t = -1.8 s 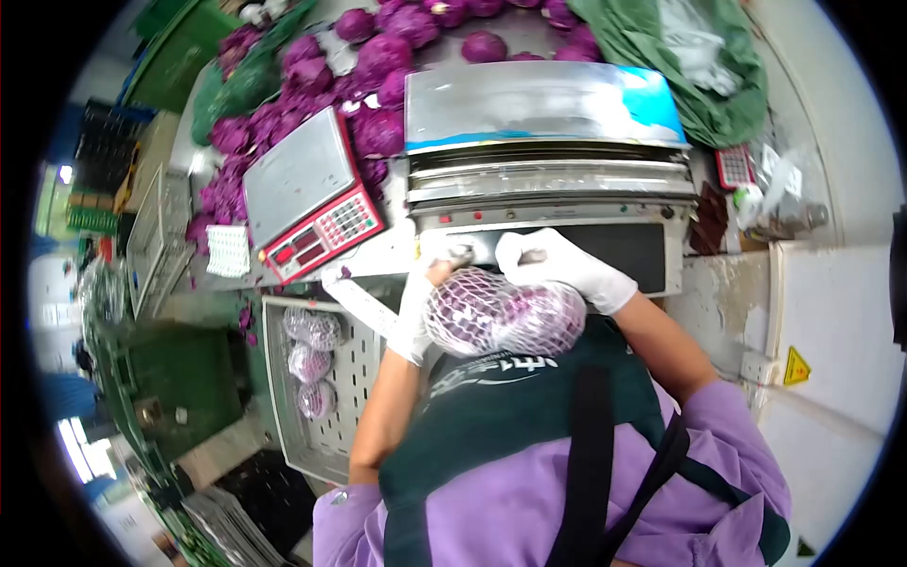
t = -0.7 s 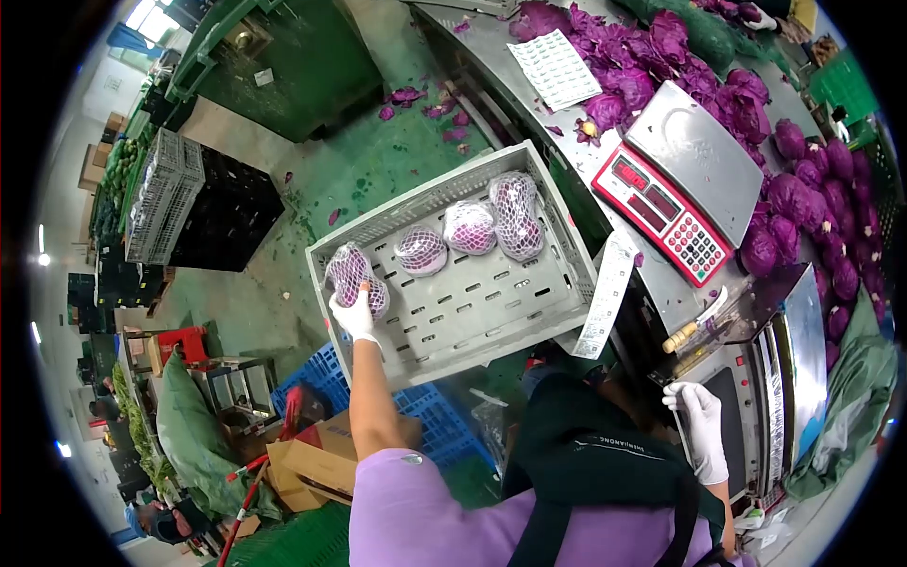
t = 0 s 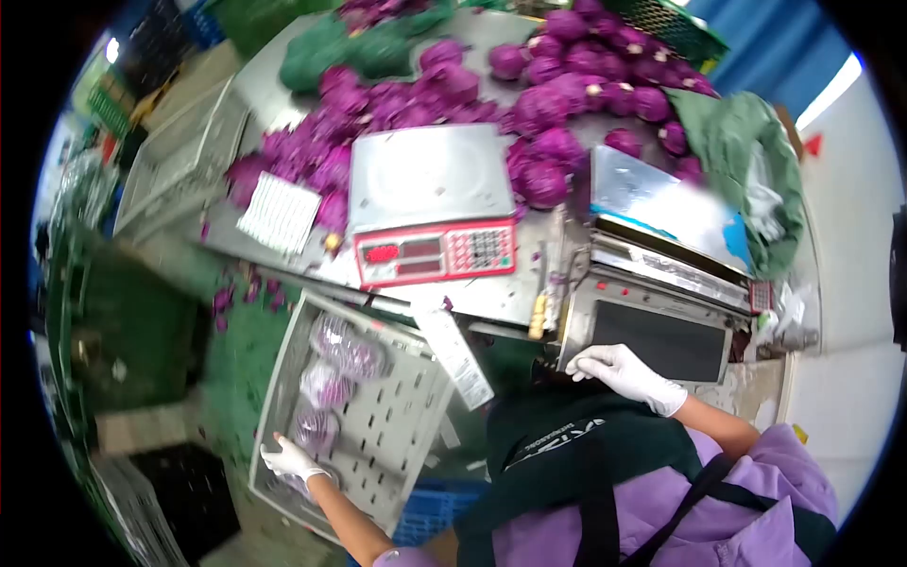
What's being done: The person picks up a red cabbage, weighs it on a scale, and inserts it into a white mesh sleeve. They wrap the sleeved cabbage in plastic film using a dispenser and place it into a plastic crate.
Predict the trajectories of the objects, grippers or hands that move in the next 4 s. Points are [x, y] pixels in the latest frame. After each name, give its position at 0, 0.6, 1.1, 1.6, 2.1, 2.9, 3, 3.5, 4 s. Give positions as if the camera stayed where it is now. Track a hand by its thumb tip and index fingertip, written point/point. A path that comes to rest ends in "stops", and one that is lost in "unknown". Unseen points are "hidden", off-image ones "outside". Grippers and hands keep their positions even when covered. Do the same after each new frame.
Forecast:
large red cabbage with loose leaf: [540, 108] [540, 108] [540, 104] [582, 90] [674, 214] [703, 233] [705, 235] [722, 237] [715, 226]
red cabbage leaf: hidden hidden hidden hidden hidden [722, 198] [727, 200] [735, 205] [792, 213]
left hand: [274, 433]/[260, 446] [549, 106]/[526, 84] [580, 111]/[573, 69] [654, 103]/[630, 56] [744, 230]/[735, 176] [723, 192]/[710, 177] [727, 192]/[714, 177] [733, 201]/[727, 184] [789, 197]/[786, 199]
right hand: [582, 363]/[572, 369] [713, 257]/[702, 259] [753, 243]/[746, 242] [746, 226]/[743, 214] [748, 218]/[742, 186] [757, 249]/[760, 216] [758, 251]/[755, 219] [769, 251]/[753, 222] [774, 233]/[752, 208]

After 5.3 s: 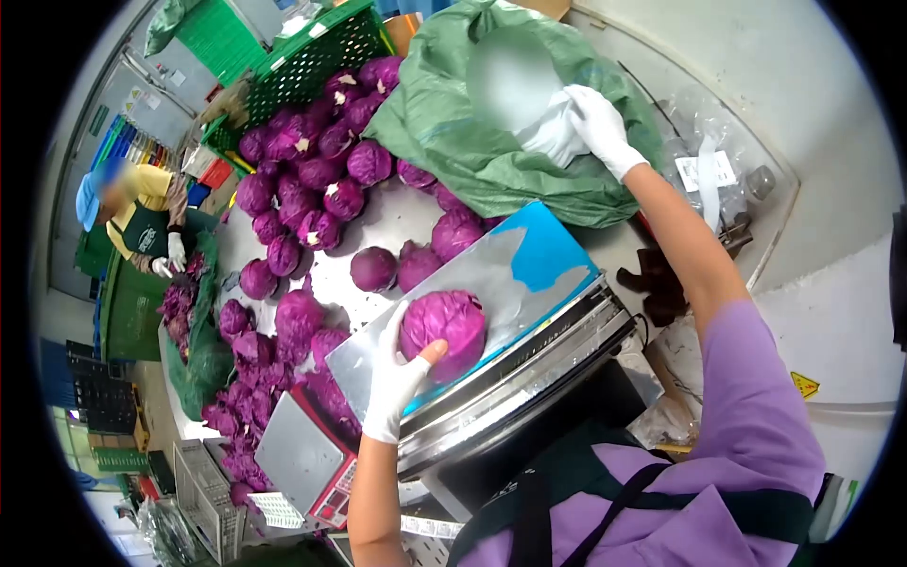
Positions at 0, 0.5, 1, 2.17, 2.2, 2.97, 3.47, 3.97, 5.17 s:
large red cabbage with loose leaf: [444, 335] [433, 334] [433, 336] [433, 336] [433, 336] [387, 385] [452, 422] [453, 364] [456, 343]
white mesh sleeve: [557, 125] [535, 108] [575, 131] [502, 435] [510, 427] [444, 413] [460, 421] [457, 363] [448, 350]
left hand: [443, 347]/[408, 306] [421, 345]/[392, 312] [399, 351]/[393, 329] [446, 480]/[458, 472] [474, 490]/[470, 481] [393, 431]/[412, 366] [397, 429]/[429, 378] [398, 391]/[419, 358] [412, 442]/[414, 427]
right hand: [575, 110]/[572, 89] [562, 97]/[564, 91] [567, 220]/[549, 216] [535, 363]/[531, 371] [535, 318]/[532, 329] [479, 402]/[442, 402] [446, 363]/[413, 356] [481, 312]/[463, 306] [581, 335]/[568, 327]

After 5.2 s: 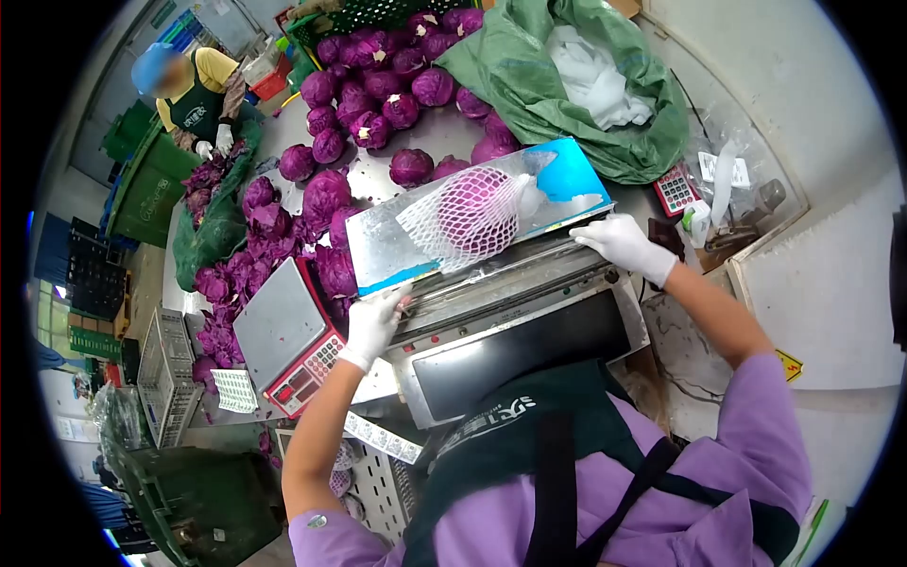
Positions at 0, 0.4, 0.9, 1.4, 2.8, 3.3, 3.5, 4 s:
large red cabbage with loose leaf: [479, 211] [479, 211] [475, 200] [506, 361] [431, 407] [405, 473] [411, 478] [412, 461]
white mesh sleeve: [471, 214] [471, 214] [472, 203] [506, 362] [433, 407] [404, 474] [411, 479] [409, 462]
sheet of clear plastic film: [492, 278] [490, 254] [478, 220] [510, 348] [441, 400] [406, 469] [412, 475] [416, 458]
left hand: [404, 307]/[411, 291] [306, 321]/[329, 290] [460, 251]/[433, 180] [464, 330]/[487, 370] [384, 371]/[380, 367] [405, 420]/[423, 413] [435, 432]/[456, 410] [369, 426]/[407, 410]
right hand: [586, 243]/[576, 235] [680, 188]/[662, 193] [510, 232]/[493, 157] [530, 315]/[527, 362] [463, 357]/[461, 354] [407, 436]/[414, 415] [368, 458]/[375, 436] [365, 417]/[370, 432]

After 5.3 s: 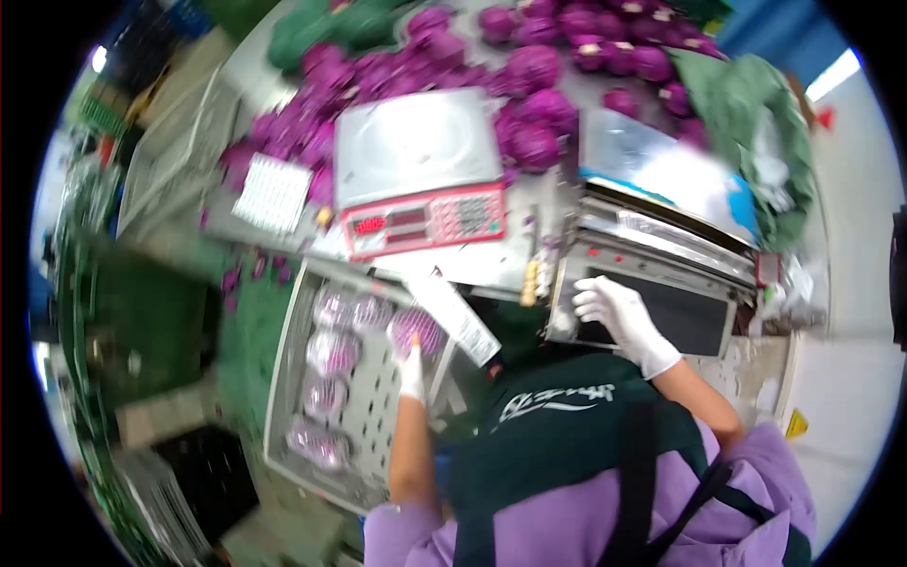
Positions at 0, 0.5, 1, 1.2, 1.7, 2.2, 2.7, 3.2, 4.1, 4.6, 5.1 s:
small red cabbage: [621, 56] [621, 56] [621, 56] [621, 56] [619, 60] [631, 79] [616, 82] stops
round red cabbage: [695, 147] [695, 147] [695, 147] [695, 147] [695, 147] [695, 147] [686, 150] [674, 72] [435, 125] [447, 118] [447, 118]
white mesh sleeve: hidden hidden hidden hidden hidden [763, 167] [806, 168] [831, 223] [746, 230] [621, 213] [552, 240]
left hand: [414, 335]/[399, 337] [504, 131]/[465, 104] [637, 67]/[626, 44] [664, 68]/[650, 43] [655, 53]/[641, 43] [671, 115]/[675, 92] [694, 142]/[678, 127] [669, 47]/[674, 67] [453, 139]/[399, 94] [571, 128]/[599, 129] [497, 134]/[538, 156]
right hand: [602, 281]/[581, 288] [690, 258]/[675, 252] [781, 184]/[778, 182] [764, 167]/[775, 160] [758, 181]/[758, 177] [763, 170]/[763, 164] [808, 172]/[805, 169] [837, 224]/[834, 217] [737, 174]/[716, 147] [607, 137]/[600, 142] [583, 198]/[570, 197]

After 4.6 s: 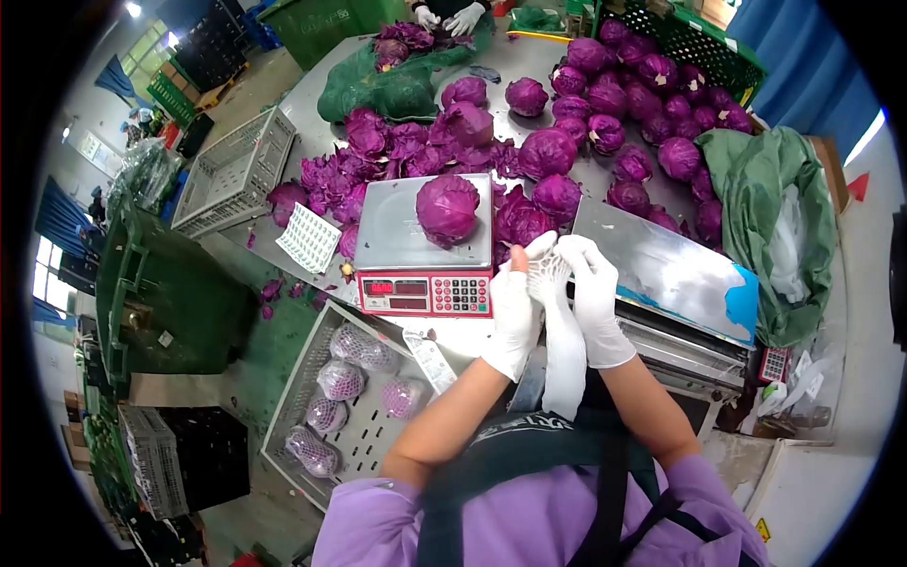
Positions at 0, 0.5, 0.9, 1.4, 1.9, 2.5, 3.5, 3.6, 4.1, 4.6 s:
round red cabbage: [448, 210] [448, 210] [448, 210] [448, 210] [448, 210] [416, 223] [637, 273] [669, 275] [693, 282] [693, 282]
white mesh sleeve: [560, 323] [489, 340] [565, 300] [541, 288] [428, 206] [416, 233] [627, 265] [658, 264] [679, 275] [679, 275]
left hand: [514, 246]/[551, 242] [457, 244]/[488, 266] [451, 259]/[503, 262] [473, 303]/[476, 298] [363, 209]/[373, 194] [379, 225]/[407, 220] [593, 250]/[603, 252] [638, 251]/[633, 248] [631, 279]/[641, 255] [605, 309]/[619, 307]
right hand: [560, 249]/[555, 252] [514, 311]/[507, 306] [502, 283]/[504, 274] [553, 217]/[553, 238] [461, 175]/[454, 180] [425, 197]/[414, 198] [703, 264]/[681, 245] [717, 272]/[703, 254] [735, 319]/[738, 302] [726, 360]/[724, 352]

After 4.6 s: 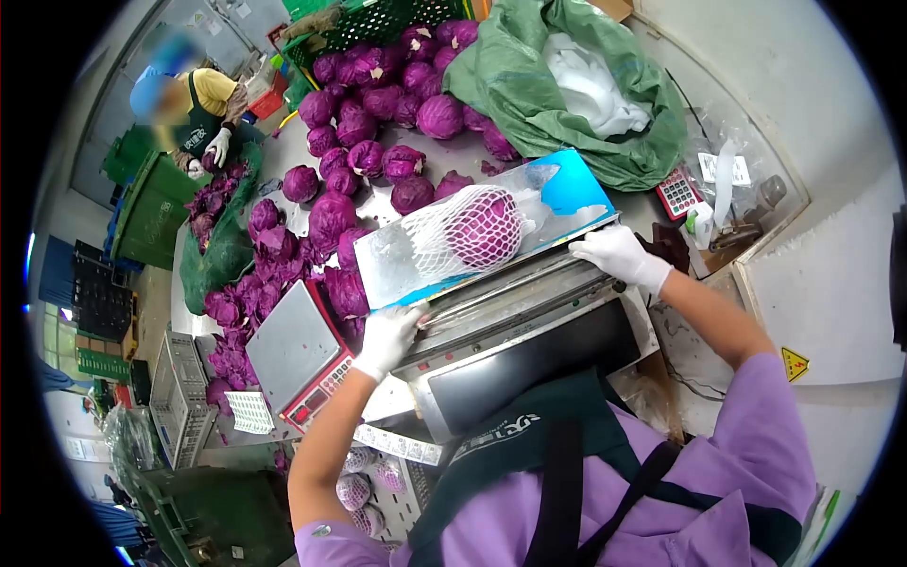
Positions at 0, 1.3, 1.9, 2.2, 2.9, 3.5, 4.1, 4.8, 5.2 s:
round red cabbage: [482, 227] [509, 391] [499, 373] [455, 393] [432, 431] [451, 464] [360, 491] [374, 476] [329, 477]
white mesh sleeve: [466, 231] [509, 391] [495, 375] [453, 394] [433, 430] [452, 466] [360, 490] [374, 476] [329, 477]
sheet of clear plastic film: [499, 291] [536, 365] [503, 372] [464, 394] [430, 431] [448, 466] [357, 493] [373, 476] [329, 477]
left hand: [416, 321]/[425, 310] [475, 361]/[506, 393] [425, 391]/[432, 393] [358, 406]/[360, 407] [408, 386]/[411, 387] [416, 379]/[437, 370] [343, 500]/[349, 477] [361, 491]/[380, 481] [291, 428]/[276, 441]
right hand: [583, 257]/[576, 251] [543, 342]/[529, 385] [581, 338]/[578, 339] [566, 341]/[570, 343] [419, 393]/[419, 388] [397, 488]/[372, 481] [353, 389]/[357, 405] [386, 388]/[389, 400] [417, 373]/[415, 384]

